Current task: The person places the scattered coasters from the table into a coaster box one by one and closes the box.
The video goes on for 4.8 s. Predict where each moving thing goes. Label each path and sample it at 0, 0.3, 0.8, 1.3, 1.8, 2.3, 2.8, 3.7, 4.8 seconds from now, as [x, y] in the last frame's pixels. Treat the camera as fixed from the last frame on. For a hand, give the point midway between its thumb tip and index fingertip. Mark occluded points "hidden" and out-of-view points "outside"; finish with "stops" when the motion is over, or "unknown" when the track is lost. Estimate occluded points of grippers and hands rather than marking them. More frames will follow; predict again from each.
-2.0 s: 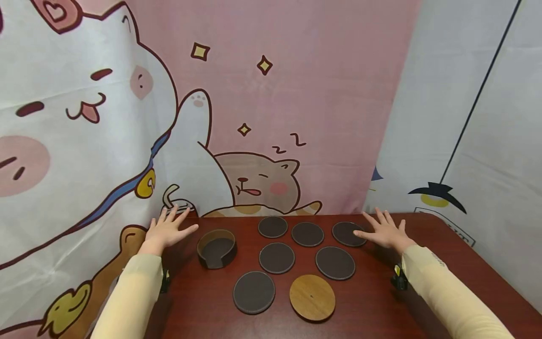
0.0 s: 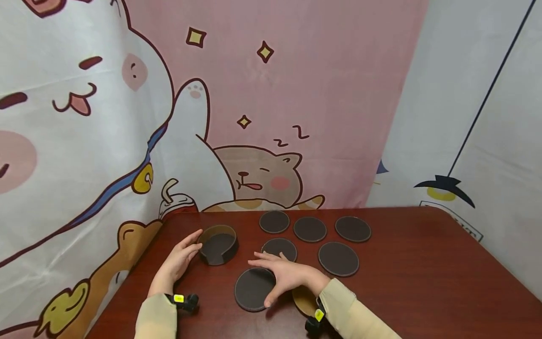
dark round coaster: [255, 289] [255, 289] [255, 291] [255, 292] [258, 273] [265, 261] [265, 256] [246, 236] [221, 239]
right hand: [262, 283] [262, 290] [261, 294] [263, 294] [264, 279] [271, 267] [271, 262] [251, 241] [226, 240]

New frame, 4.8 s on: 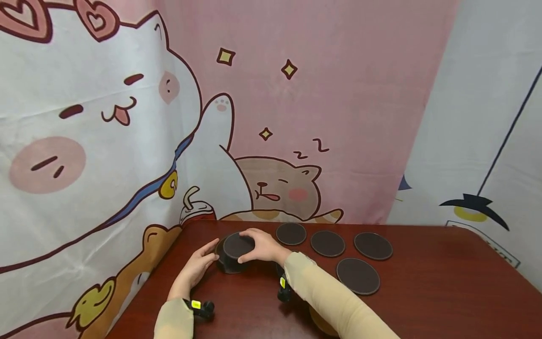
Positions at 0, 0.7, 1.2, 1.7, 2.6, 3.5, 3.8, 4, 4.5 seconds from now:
dark round coaster: [295, 264] [295, 264] [295, 264] [295, 264] [294, 266] [294, 265] [295, 255] [297, 250] [297, 250]
right hand: [244, 247] [238, 249] [252, 245] [292, 260] [298, 273] [298, 271] [299, 261] [301, 256] [300, 256]

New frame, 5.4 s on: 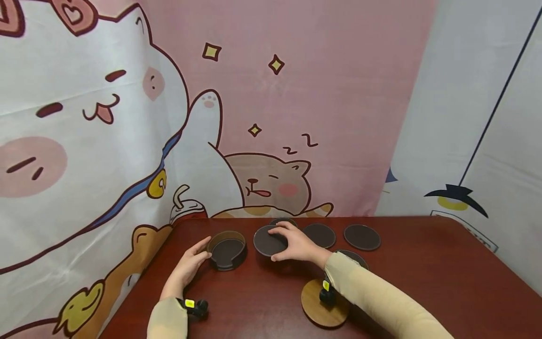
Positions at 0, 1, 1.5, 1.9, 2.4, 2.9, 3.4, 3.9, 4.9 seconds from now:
dark round coaster: [270, 241] [230, 238] [226, 245] [225, 250] stops
right hand: [275, 245] [235, 239] [230, 244] [232, 246] [258, 232] [287, 225] [285, 230] [283, 231] [288, 235]

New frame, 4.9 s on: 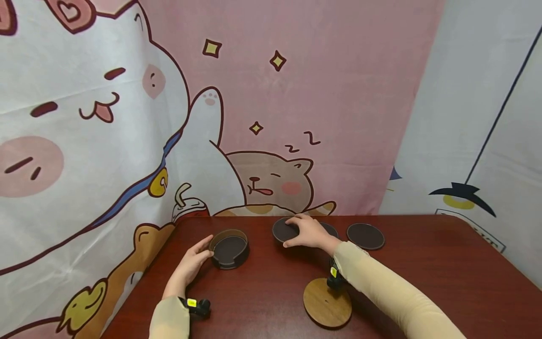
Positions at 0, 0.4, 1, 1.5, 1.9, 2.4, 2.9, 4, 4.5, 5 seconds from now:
dark round coaster: [287, 230] [291, 238] [290, 242] [279, 242] [270, 241] [254, 242] [235, 243] [225, 243] [225, 247] [230, 249]
right hand: [290, 234] [294, 243] [294, 248] [283, 248] [273, 246] [257, 248] [239, 246] [229, 247] [229, 249] [267, 240]

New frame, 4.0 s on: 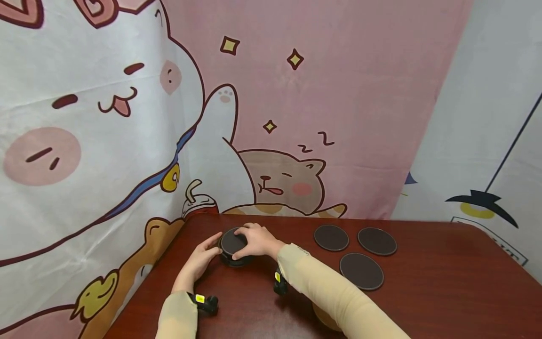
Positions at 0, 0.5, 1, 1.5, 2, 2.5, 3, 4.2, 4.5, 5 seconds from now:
dark round coaster: [331, 237] [331, 237] [331, 237] [331, 237] [331, 237] [331, 237] [330, 238] [333, 222] [328, 224] [305, 234]
right hand: [239, 246] [239, 247] [276, 240] [328, 232] [335, 239] [335, 240] [335, 240] [338, 225] [332, 228] [310, 238]

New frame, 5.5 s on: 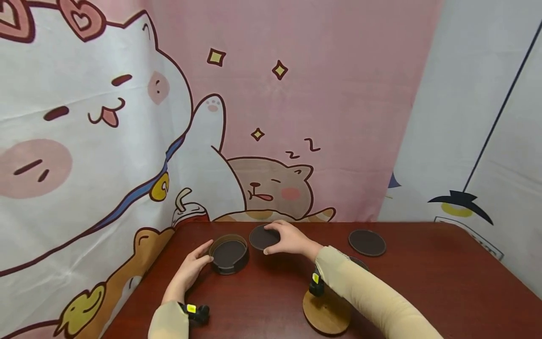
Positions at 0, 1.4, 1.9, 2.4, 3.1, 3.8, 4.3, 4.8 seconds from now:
dark round coaster: [264, 237] [226, 250] stops
right hand: [270, 241] [233, 253] [240, 251] [304, 240] [367, 238] stops

